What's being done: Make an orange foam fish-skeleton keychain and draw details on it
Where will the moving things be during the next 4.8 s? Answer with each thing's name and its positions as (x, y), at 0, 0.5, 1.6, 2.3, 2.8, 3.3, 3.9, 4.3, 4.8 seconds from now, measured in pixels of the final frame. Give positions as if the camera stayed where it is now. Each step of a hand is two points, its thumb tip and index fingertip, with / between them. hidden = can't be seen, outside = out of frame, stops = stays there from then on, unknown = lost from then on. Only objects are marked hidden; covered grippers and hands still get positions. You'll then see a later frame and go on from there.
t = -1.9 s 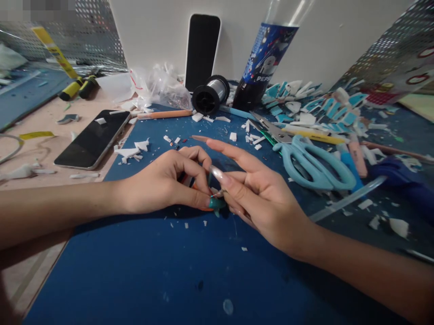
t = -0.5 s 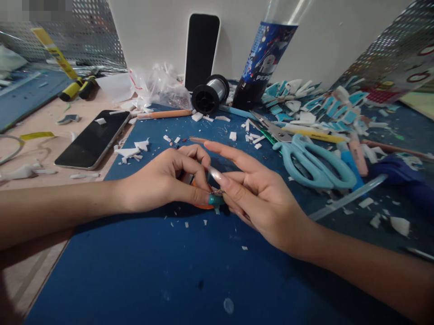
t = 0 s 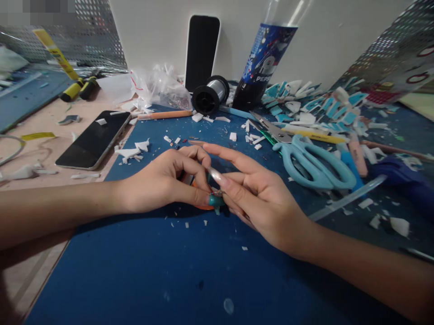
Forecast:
right hand: (217, 175)/(200, 145) (216, 176)/(199, 148) (218, 175)/(197, 152) (216, 176)/(198, 155) (217, 176)/(200, 155) (216, 176)/(199, 156) (217, 172)/(198, 156) (215, 173)/(196, 155) (215, 173)/(195, 159)

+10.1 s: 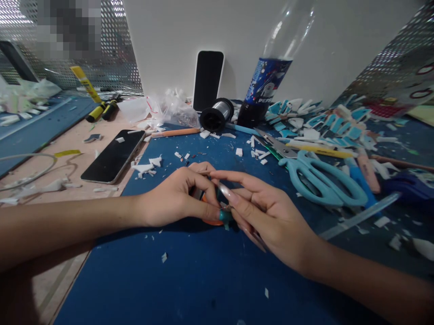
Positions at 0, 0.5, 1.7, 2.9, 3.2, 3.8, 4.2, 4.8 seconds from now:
orange and white foam fish skeleton: (212, 223) (211, 222) (206, 201) stops

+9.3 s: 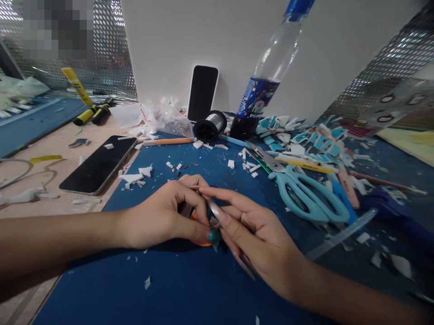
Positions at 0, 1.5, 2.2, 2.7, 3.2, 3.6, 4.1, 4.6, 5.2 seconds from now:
orange and white foam fish skeleton: (195, 216) (196, 216) (194, 221) (195, 222) (196, 220) (196, 219) (195, 216) (198, 230) (197, 231)
left hand: (218, 241)/(204, 240) (219, 238)/(202, 237) (216, 235)/(203, 238) (212, 232)/(205, 232) (214, 232)/(207, 228) (217, 232)/(204, 231) (217, 236)/(202, 236) (216, 240)/(203, 237) (209, 238)/(208, 232)

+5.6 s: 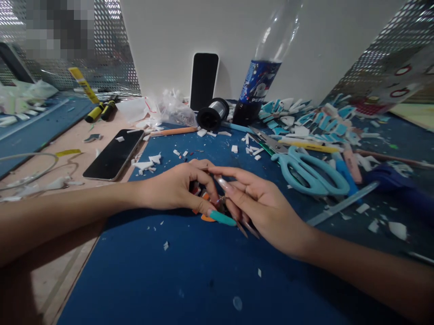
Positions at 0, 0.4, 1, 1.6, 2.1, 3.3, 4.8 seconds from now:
orange and white foam fish skeleton: (205, 209) (204, 213) (203, 210) (206, 195) (204, 190) (202, 194) (202, 194)
small metal keychain ring with chain: (222, 199) (220, 200) (222, 195) (229, 170) (217, 160) (215, 172) (208, 168)
left hand: (221, 215)/(215, 208) (222, 209)/(212, 213) (223, 201)/(209, 208) (222, 171)/(210, 189) (214, 160)/(206, 178) (215, 177)/(216, 136) (204, 155)/(201, 142)
right hand: (221, 183)/(206, 170) (221, 187)/(205, 171) (224, 175)/(209, 165) (238, 166)/(222, 153) (223, 181)/(217, 159) (219, 183)/(203, 175) (225, 177)/(216, 172)

